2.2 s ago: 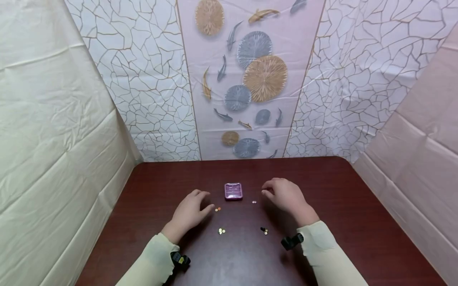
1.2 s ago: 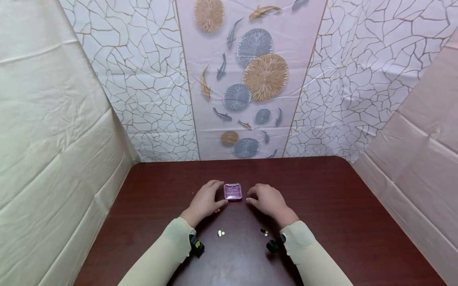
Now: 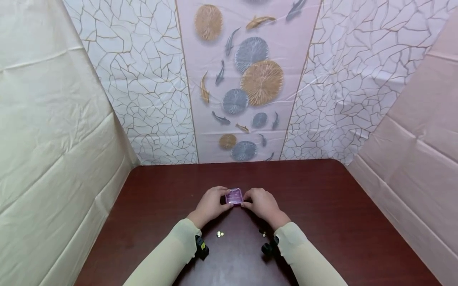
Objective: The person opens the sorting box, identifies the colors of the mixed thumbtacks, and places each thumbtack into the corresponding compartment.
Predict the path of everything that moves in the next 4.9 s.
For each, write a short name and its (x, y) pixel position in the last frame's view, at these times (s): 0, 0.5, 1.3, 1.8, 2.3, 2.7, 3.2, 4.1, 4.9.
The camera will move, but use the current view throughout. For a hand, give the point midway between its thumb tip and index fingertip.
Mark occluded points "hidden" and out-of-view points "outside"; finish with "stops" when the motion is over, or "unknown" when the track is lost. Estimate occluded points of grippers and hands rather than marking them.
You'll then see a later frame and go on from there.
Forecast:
left hand: (236, 196) (234, 196) (234, 196) (234, 192) (234, 185) (233, 184) (221, 195) (223, 209) (222, 208)
right hand: (247, 201) (244, 201) (245, 202) (245, 203) (245, 203) (245, 204) (262, 201) (257, 204) (252, 194)

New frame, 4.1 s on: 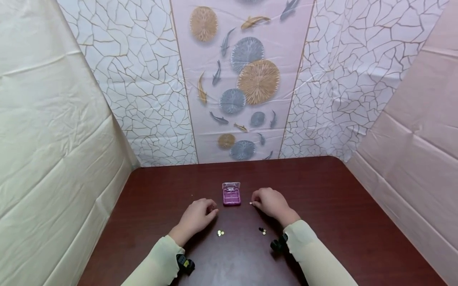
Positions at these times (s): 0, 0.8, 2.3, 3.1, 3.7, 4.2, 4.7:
right hand: (257, 202) (252, 193) (240, 191) (252, 193) (254, 202) (254, 202) (253, 196)

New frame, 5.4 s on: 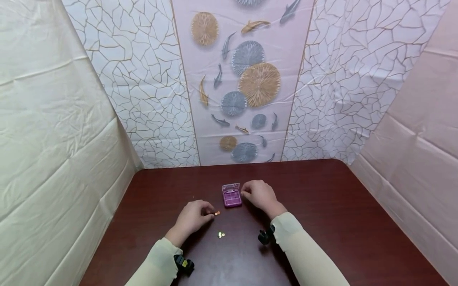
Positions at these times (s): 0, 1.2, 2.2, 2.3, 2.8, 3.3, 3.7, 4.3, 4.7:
left hand: (219, 213) (222, 212) (221, 210) (220, 209) (224, 203) (228, 197) (229, 195) stops

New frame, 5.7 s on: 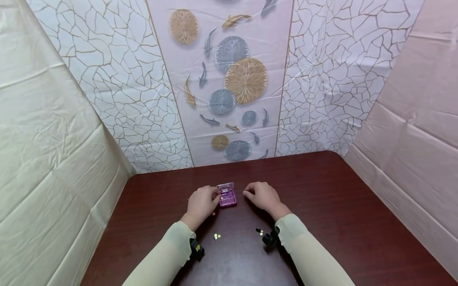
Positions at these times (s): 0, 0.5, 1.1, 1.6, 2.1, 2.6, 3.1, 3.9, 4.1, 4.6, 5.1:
left hand: (224, 195) (223, 205) (219, 212) (218, 212) (218, 212) (220, 207) (223, 199) (224, 195) (224, 195) (223, 196) (222, 201)

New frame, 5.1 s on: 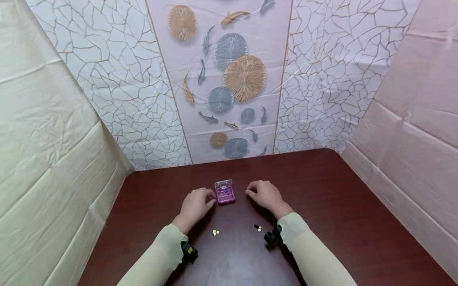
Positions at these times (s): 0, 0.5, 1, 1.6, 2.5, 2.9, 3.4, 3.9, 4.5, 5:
left hand: (220, 198) (219, 213) (221, 231) (221, 232) (218, 232) (215, 231) (212, 226) (215, 215) (221, 202) (224, 196)

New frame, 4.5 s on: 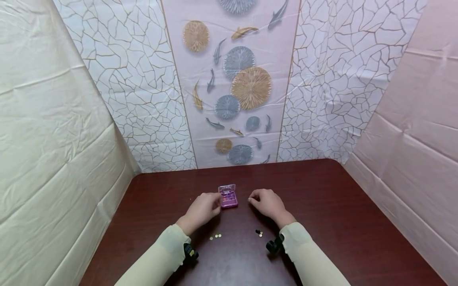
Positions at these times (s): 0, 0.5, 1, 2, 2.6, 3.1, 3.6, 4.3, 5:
left hand: (225, 205) (228, 200) (229, 199) (221, 228) (219, 233) (219, 231) (223, 216) (228, 199) (230, 199)

